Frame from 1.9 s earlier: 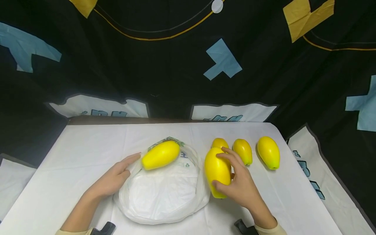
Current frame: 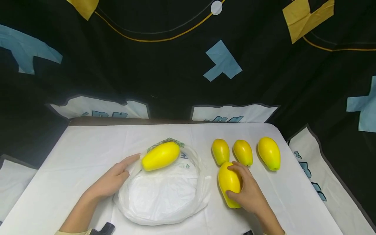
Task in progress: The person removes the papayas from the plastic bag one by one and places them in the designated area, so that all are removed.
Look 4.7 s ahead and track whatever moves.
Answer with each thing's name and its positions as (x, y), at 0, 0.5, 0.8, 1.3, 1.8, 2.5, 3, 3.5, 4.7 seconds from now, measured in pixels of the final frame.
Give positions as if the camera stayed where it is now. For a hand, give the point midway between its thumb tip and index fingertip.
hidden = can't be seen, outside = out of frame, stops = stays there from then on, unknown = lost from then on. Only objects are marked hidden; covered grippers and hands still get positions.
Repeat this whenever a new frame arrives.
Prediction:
large yellow papaya: (161, 156) (161, 156) (161, 156) (161, 156) (161, 156) (161, 156) (161, 157) (161, 157) (163, 163)
right hand: (223, 179) (222, 171) (218, 165) (208, 160) (193, 155) (173, 150) (161, 152) (157, 154) (153, 160)

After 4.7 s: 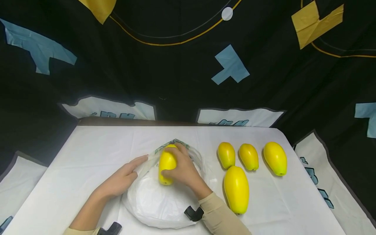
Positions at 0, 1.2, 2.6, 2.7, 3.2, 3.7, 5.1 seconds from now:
large yellow papaya: (169, 164) (177, 165) (207, 168) (208, 168) (219, 167) (230, 168) (258, 176)
right hand: (160, 160) (168, 162) (198, 166) (200, 166) (210, 166) (222, 165) (249, 171)

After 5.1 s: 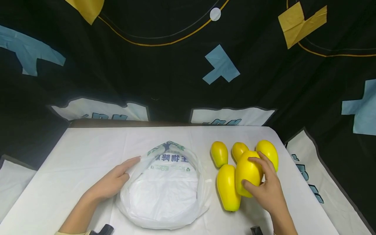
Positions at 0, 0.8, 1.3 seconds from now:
large yellow papaya: (249, 174) (256, 186) (255, 189)
right hand: (240, 169) (247, 179) (246, 181)

